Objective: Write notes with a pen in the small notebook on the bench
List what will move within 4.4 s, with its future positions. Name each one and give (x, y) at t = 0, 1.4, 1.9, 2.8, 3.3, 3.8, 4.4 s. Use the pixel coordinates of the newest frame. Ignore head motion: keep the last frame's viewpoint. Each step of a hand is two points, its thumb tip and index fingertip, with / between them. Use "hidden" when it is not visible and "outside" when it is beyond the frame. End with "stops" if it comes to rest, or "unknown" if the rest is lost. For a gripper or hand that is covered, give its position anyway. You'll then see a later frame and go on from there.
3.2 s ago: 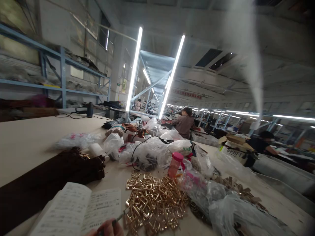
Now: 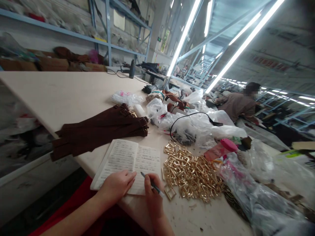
dark grey pen: (153, 185) (146, 185) (144, 174) (145, 178) stops
right hand: (148, 178)/(145, 181) (141, 182)/(140, 181) (140, 171)/(139, 172) (139, 174)/(138, 176) stops

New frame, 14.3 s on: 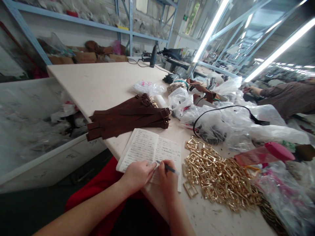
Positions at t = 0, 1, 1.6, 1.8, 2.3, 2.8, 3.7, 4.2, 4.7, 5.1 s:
dark grey pen: (168, 168) (176, 169) (174, 169) (174, 170) (174, 168) (176, 169) (177, 169) (175, 168) (173, 168) (172, 169)
right hand: (162, 164)/(161, 166) (171, 164)/(169, 167) (168, 165)/(167, 166) (168, 165)/(167, 167) (169, 164)/(168, 165) (171, 165)/(170, 162) (169, 164)/(169, 165) (169, 164)/(168, 165) (167, 165)/(167, 165) (166, 165)/(166, 165)

